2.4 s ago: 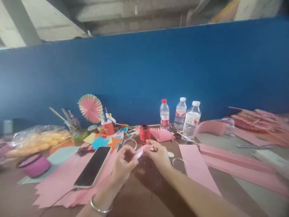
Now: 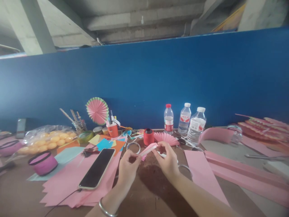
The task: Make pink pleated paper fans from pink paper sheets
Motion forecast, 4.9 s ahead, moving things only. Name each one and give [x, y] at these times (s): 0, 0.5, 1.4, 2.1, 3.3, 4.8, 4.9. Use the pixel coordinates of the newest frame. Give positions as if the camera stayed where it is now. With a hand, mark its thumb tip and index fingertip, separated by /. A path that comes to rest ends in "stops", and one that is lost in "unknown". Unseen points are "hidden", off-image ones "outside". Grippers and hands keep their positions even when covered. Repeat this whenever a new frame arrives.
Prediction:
right hand: [156, 149]/[158, 147] [158, 150]/[156, 153] [157, 150]/[155, 149] [157, 147]/[158, 149] [156, 146]/[155, 143] [148, 163]/[141, 160] [148, 160]/[142, 159]

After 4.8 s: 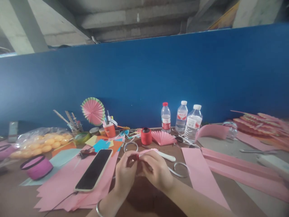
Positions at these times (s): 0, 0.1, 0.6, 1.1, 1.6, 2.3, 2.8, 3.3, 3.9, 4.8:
pink pleated paper fan: [146, 153] [146, 151] [138, 150] [138, 150] [138, 151] [135, 156] [125, 152] [134, 159] [140, 158] [136, 145]
pink pleated paper fan: [163, 137] [163, 137] [163, 137] [163, 137] [163, 137] [163, 137] [163, 137] [159, 135] [161, 136] [162, 131]
long white tape backing strip: hidden hidden hidden hidden hidden [144, 151] [150, 151] [152, 170] stops
left hand: [137, 160]/[136, 155] [138, 160]/[137, 155] [138, 161]/[140, 160] [139, 162]/[141, 160] [140, 162]/[142, 161] [129, 149]/[125, 147] [113, 145]/[109, 146] [125, 147]/[121, 146] [130, 149]/[126, 148] [133, 152]/[131, 148]
right hand: [145, 162]/[138, 160] [144, 160]/[138, 159] [144, 159]/[140, 162] [145, 159]/[142, 162] [145, 160]/[143, 163] [151, 150]/[152, 152] [155, 148]/[158, 155] [163, 145]/[158, 143] [166, 146]/[160, 141] [167, 130]/[164, 126]

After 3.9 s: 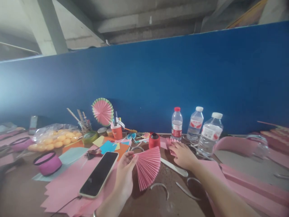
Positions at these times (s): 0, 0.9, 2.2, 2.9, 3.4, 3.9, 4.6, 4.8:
pink pleated paper fan: [148, 167] [145, 152] [150, 159] [151, 162] [152, 163] [153, 167] [154, 174] [155, 174]
pink pleated paper fan: [172, 144] [174, 140] [169, 133] [169, 134] [175, 131] [175, 132] [177, 132] [174, 134]
left hand: [138, 155]/[133, 153] [141, 160]/[139, 155] [139, 158]/[136, 155] [141, 158]/[137, 157] [140, 158]/[137, 157] [141, 159]/[138, 158] [144, 162]/[142, 160] [145, 162]/[142, 159]
right hand: [177, 155]/[169, 149] [180, 139]/[177, 133] [176, 138]/[180, 137] [176, 138]/[181, 139] [174, 140]/[179, 138] [171, 141]/[177, 139] [174, 139]/[178, 140] [175, 139]/[178, 138]

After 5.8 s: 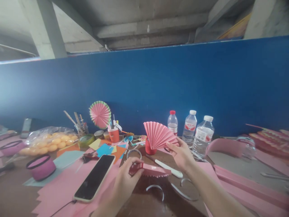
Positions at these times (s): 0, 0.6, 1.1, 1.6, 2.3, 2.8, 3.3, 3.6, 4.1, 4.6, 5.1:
pink pleated paper fan: [154, 171] [151, 166] [155, 165] [157, 166] [162, 175] stops
pink pleated paper fan: [159, 134] [163, 133] [173, 131] [172, 139] [171, 146] [170, 149] [172, 151] stops
thin roll of double-sided tape: [134, 155] [134, 155] [134, 155] [134, 155] [136, 152] [135, 147] [143, 152] [142, 154] [143, 161] [143, 158] [131, 152]
small piece of white-backed tape: hidden hidden hidden hidden hidden hidden hidden hidden hidden [151, 156] [162, 147]
left hand: [140, 169]/[141, 164] [140, 165]/[139, 162] [139, 167]/[140, 164] [140, 176]/[146, 177] [132, 158]/[137, 158] [133, 152]/[134, 152] [143, 164]/[146, 163] [143, 167]/[148, 163] [145, 165]/[149, 166] [143, 154]/[146, 159] [133, 159]/[140, 151]
right hand: [167, 143]/[169, 140] [163, 147]/[163, 141] [171, 144]/[170, 139] [174, 148]/[173, 144] [175, 151]/[175, 139] [176, 145]/[174, 138] [150, 159]/[147, 152] [152, 160]/[151, 160] [150, 164]/[149, 164] [155, 155]/[157, 159] [165, 145]/[163, 146]

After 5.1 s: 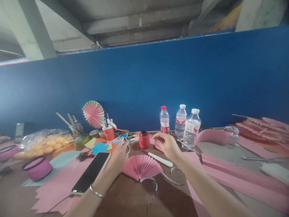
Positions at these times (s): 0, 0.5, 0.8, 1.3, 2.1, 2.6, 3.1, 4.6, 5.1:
pink pleated paper fan: [141, 166] [145, 165] [144, 164] [139, 163] [128, 161] [117, 161] [111, 161] [112, 160] [119, 161]
long white tape backing strip: [151, 178] [151, 178] [151, 178] [158, 177] [164, 168] [170, 160] stops
small piece of white-backed tape: [153, 140] [153, 142] [152, 147] [150, 153] [141, 151] [136, 153] [139, 159] [134, 164] [137, 166]
left hand: [127, 154]/[133, 147] [135, 173]/[142, 177] [133, 174]/[145, 171] [135, 173]/[144, 172] [128, 165]/[133, 159] [130, 164]/[127, 160] [131, 163]/[121, 159] [131, 166]/[121, 163] [129, 163]/[120, 157]
right hand: [155, 139]/[153, 140] [155, 146]/[154, 142] [154, 166]/[149, 156] [164, 174]/[154, 163] [145, 162]/[142, 152] [136, 167]/[137, 155] [140, 160]/[142, 153] [138, 166]/[141, 162] [142, 167]/[141, 164]

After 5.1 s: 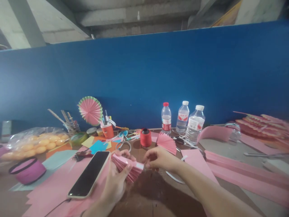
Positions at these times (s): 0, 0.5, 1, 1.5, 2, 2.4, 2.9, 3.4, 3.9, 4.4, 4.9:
pink pleated paper fan: [129, 166] [127, 165] [124, 162] [123, 164] [123, 165] [122, 165] [123, 167] [123, 168] [120, 164] [118, 162] [126, 164]
small piece of white-backed tape: [140, 166] [137, 166] [134, 162] [133, 162] [134, 164] [133, 164] [134, 165] [135, 165] [148, 156] [146, 164] [143, 172]
left hand: [132, 163]/[122, 157] [133, 166]/[125, 155] [135, 163]/[127, 158] [134, 165]/[124, 159] [133, 166]/[125, 161] [134, 166]/[125, 160] [135, 168]/[125, 162] [135, 169]/[125, 162] [128, 159]/[122, 155] [123, 158]/[117, 151] [129, 161]/[124, 155]
right hand: [146, 167]/[144, 164] [138, 168]/[144, 171] [143, 159]/[140, 160] [141, 165]/[138, 170] [141, 165]/[138, 169] [140, 165]/[138, 170] [142, 166]/[140, 171] [142, 167]/[140, 172] [152, 152]/[153, 158] [139, 177]/[139, 185] [172, 139]/[168, 138]

